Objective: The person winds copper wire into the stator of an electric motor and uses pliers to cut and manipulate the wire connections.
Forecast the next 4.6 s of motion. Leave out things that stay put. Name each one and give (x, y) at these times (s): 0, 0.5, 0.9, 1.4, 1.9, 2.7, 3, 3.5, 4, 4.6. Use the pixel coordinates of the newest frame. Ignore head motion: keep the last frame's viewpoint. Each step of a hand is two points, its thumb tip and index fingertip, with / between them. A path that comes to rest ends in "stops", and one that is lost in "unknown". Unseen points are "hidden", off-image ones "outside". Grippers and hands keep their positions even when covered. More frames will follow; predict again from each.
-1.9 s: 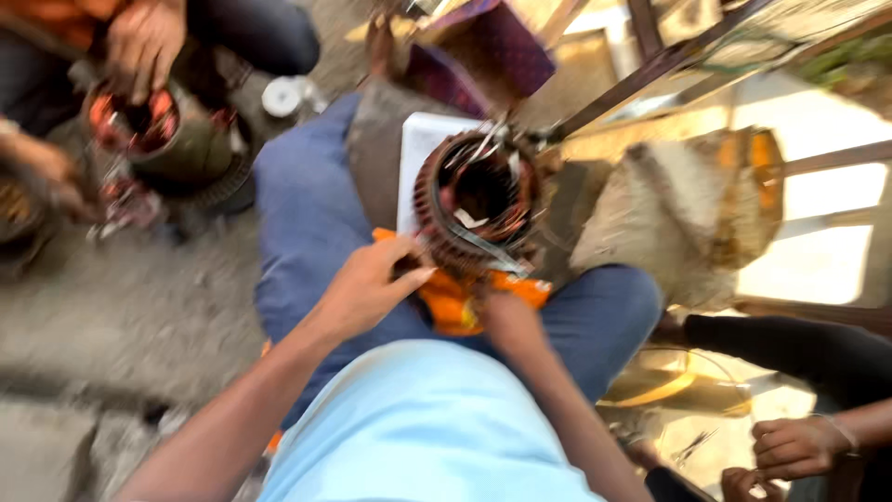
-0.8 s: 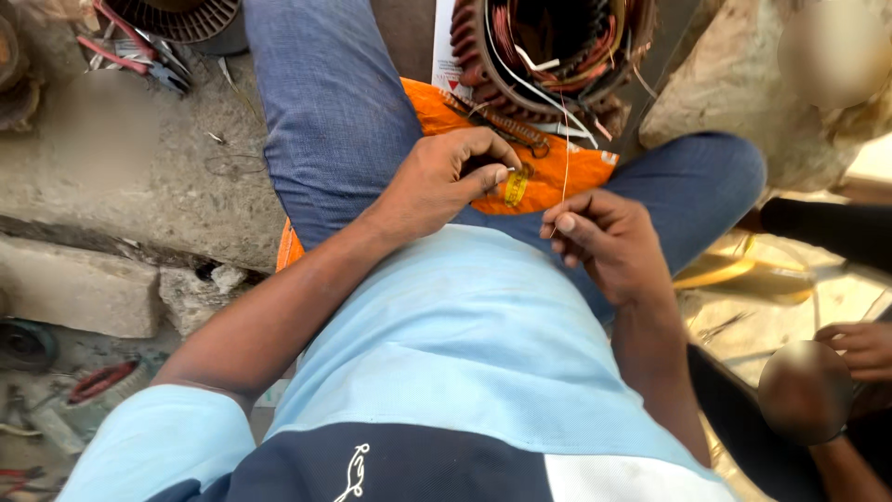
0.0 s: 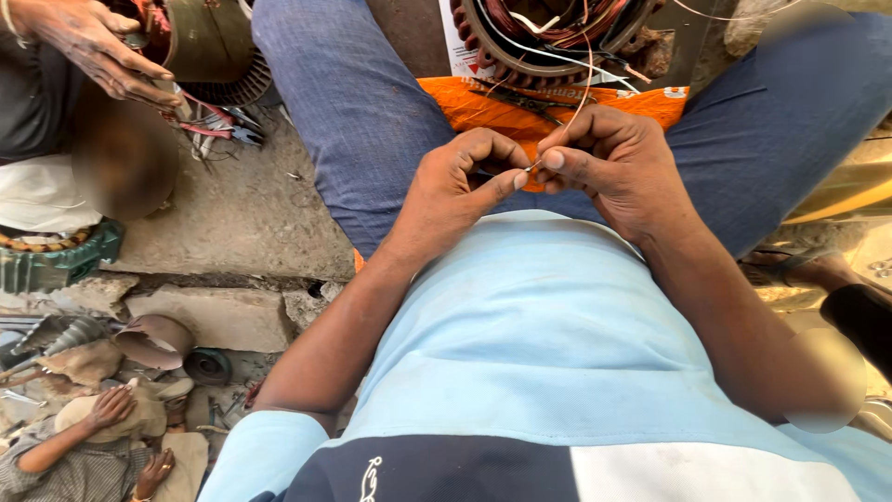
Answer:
white insulation sleeve: (521, 170) (522, 170) (528, 169) hidden hidden hidden (562, 93) (556, 107) (552, 120) outside
thin copper lead wire: (581, 100) (579, 106) (585, 101) (577, 126) (589, 133) (583, 136) (581, 137) (560, 160) (542, 181) (581, 143)
left hand: (527, 178)/(525, 169) (526, 176)/(524, 169) (527, 177)/(525, 171) (532, 187)/(521, 164) (543, 191)/(534, 174) (566, 200)/(568, 185) (567, 172)/(566, 152) (575, 178)/(571, 160) (556, 105)/(543, 95) (567, 164)/(584, 140)
right hand: (556, 150)/(559, 146) (557, 150)/(557, 146) (559, 154)/(560, 152) (545, 175)/(545, 178) (558, 166)/(554, 184) (587, 170)/(581, 140) (598, 148)/(585, 130) (592, 139)/(579, 123) (552, 186)/(531, 176) (561, 215)/(556, 200)

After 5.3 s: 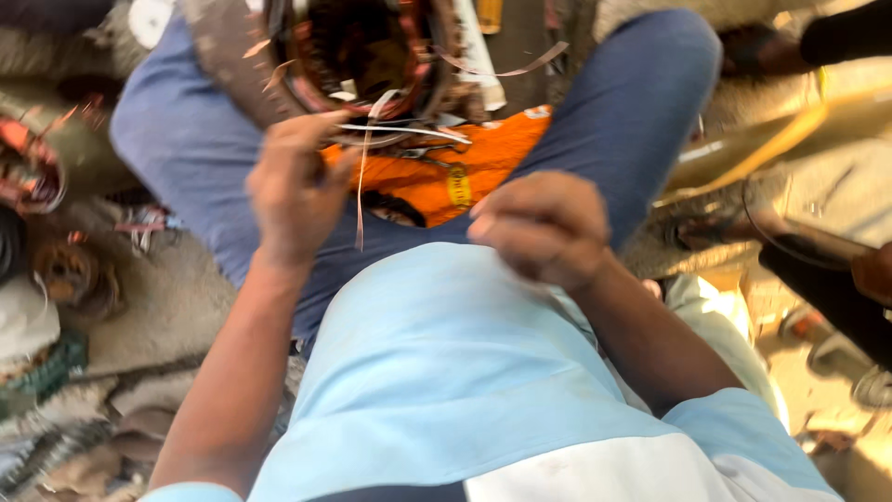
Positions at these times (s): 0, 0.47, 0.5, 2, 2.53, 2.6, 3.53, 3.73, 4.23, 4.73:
rusty motor stator with copper windings: (360, 49) outside outside outside (385, 18) (370, 50) (346, 78) (341, 59) (325, 40) (311, 15)
left hand: (356, 149)/(334, 119) (270, 22)/outside (271, 15)/outside (462, 28)/outside (307, 21)/outside (302, 38)/(274, 4) (289, 79)/(246, 57) (285, 69)/(239, 42) (288, 82)/(239, 52) (286, 76)/(235, 43)
right hand: (497, 225)/(495, 207) (613, 220)/(613, 217) (599, 228)/(599, 226) (528, 239)/(531, 232) (620, 217)/(615, 209) (641, 195)/(635, 192) unknown

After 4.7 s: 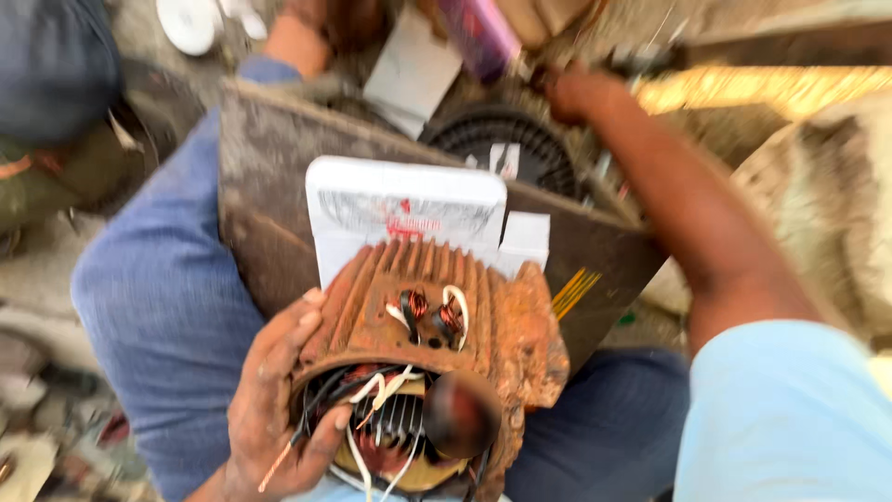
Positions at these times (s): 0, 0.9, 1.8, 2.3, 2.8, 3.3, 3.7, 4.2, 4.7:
rusty motor stator with copper windings: (418, 376) (470, 245) (527, 230) stops
metal scissors: (512, 391) (512, 391) (512, 391) (512, 391) (512, 391) (512, 391) (482, 379) (501, 373) outside
white insulation sleeve: hidden outside (454, 435) (461, 446) (441, 461) outside (362, 487) outside outside
left hand: (345, 395)/(305, 312) (321, 426)/(268, 389) (457, 436)/(454, 409) (467, 422)/(463, 405) (444, 461)/(439, 430) outside (366, 493)/(359, 478) outside outside
right hand: (562, 105)/(532, 90) outside (464, 460)/(473, 460) (461, 487)/(447, 487) (463, 492)/(461, 501) outside (477, 397)/(488, 374) (512, 414)/(528, 400) outside

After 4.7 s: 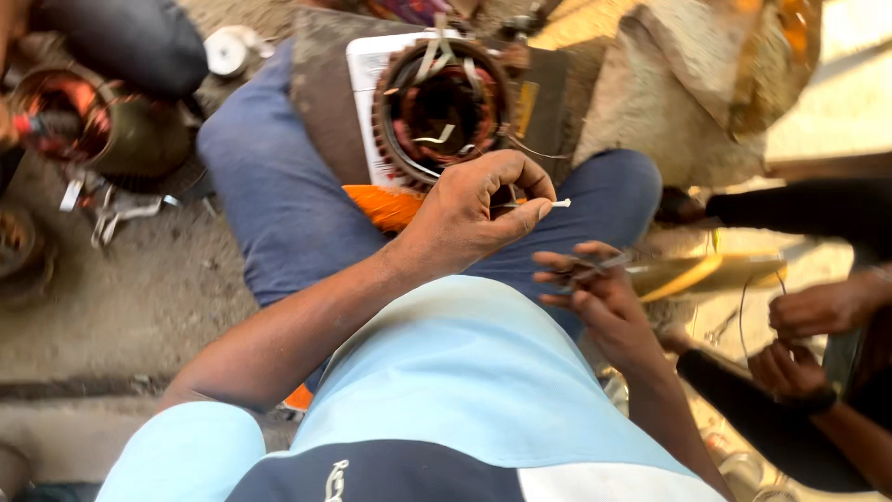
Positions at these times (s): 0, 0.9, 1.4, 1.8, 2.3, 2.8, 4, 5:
metal scissors: (585, 271) (634, 261) (624, 117) (521, 132) stops
white insulation sleeve: (549, 204) (669, 240) (525, 225) (381, 225) (388, 208) (378, 202) (433, 141) (425, 128)
thin copper lead wire: (379, 189) (379, 189) (379, 189) (379, 189) (412, 160) (402, 160) hidden hidden
left hand: (547, 208)/(543, 199) (676, 249)/(669, 229) (527, 233)/(531, 221) (387, 206)/(389, 196) (399, 194)/(398, 188) (392, 190)/(390, 185) (443, 141)/(451, 122) (441, 141)/(433, 132)
right hand: (581, 289)/(583, 253) (588, 316)/(632, 261) (599, 157)/(606, 139) (585, 127)/(575, 116) (427, 153)/(417, 140) (427, 159)/(418, 154) (455, 141)/(460, 122) (450, 149)/(450, 136)

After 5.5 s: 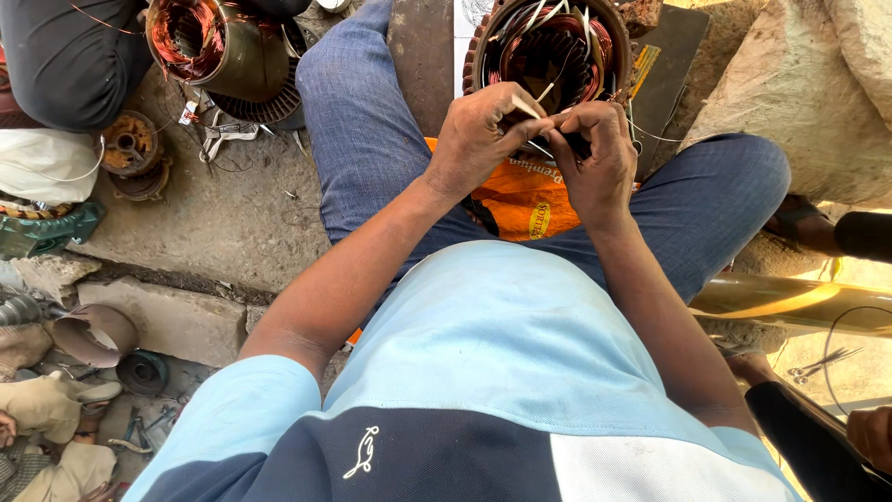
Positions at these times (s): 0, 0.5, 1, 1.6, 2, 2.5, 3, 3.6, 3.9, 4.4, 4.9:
rusty motor stator with copper windings: (546, 67) (546, 67) (546, 67) (546, 67) (546, 67) (536, 68) (528, 70) (530, 70) (528, 67) (530, 67) (524, 63)
white insulation sleeve: (527, 107) (549, 104) (576, 100) (519, 105) (537, 116) hidden hidden hidden hidden hidden hidden
left hand: (547, 127)/(533, 121) (552, 135)/(543, 122) (575, 110)/(565, 104) (528, 107)/(524, 87) (531, 124)/(526, 112) (535, 117)/(523, 113) (536, 116)/(523, 116) (537, 112)/(525, 117) (533, 115)/(526, 114) (530, 121)/(536, 108) (527, 123)/(528, 113)
right hand: (546, 130)/(571, 122) (529, 145)/(532, 128) (578, 88)/(583, 82) (562, 135)/(561, 101) (564, 129)/(567, 118) (542, 126)/(550, 114) (545, 115)/(549, 111) (543, 122)/(546, 115) (555, 117)/(570, 112) (573, 101)/(576, 100) (554, 117)/(578, 124)

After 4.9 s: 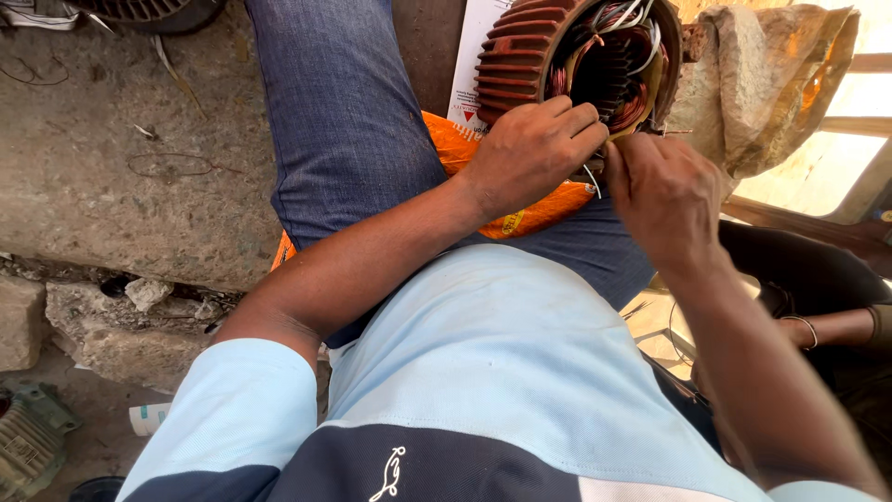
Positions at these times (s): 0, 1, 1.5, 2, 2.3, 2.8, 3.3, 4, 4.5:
rusty motor stator with copper windings: (583, 63) (578, 67) (576, 78) (573, 71) (578, 71) (581, 73) (584, 76) (592, 77) (616, 87)
thin copper lead wire: hidden hidden (643, 155) (597, 192) (601, 210) (610, 206) (604, 227) (604, 208) hidden
left hand: (587, 142)/(593, 132) (591, 147)/(591, 142) (578, 144)/(583, 140) (579, 148)/(581, 143) (579, 147)/(586, 143) (581, 150)/(582, 148) (584, 149)/(587, 144) (583, 151)/(588, 148) (579, 170)/(591, 153)
right hand: (608, 143)/(624, 158) (614, 150)/(611, 164) (729, 154)/(714, 137) (603, 152)/(590, 169) (633, 150)/(639, 146) (590, 162)/(584, 175) (612, 173)/(616, 155) (629, 178)/(623, 159) (586, 190)/(598, 177)

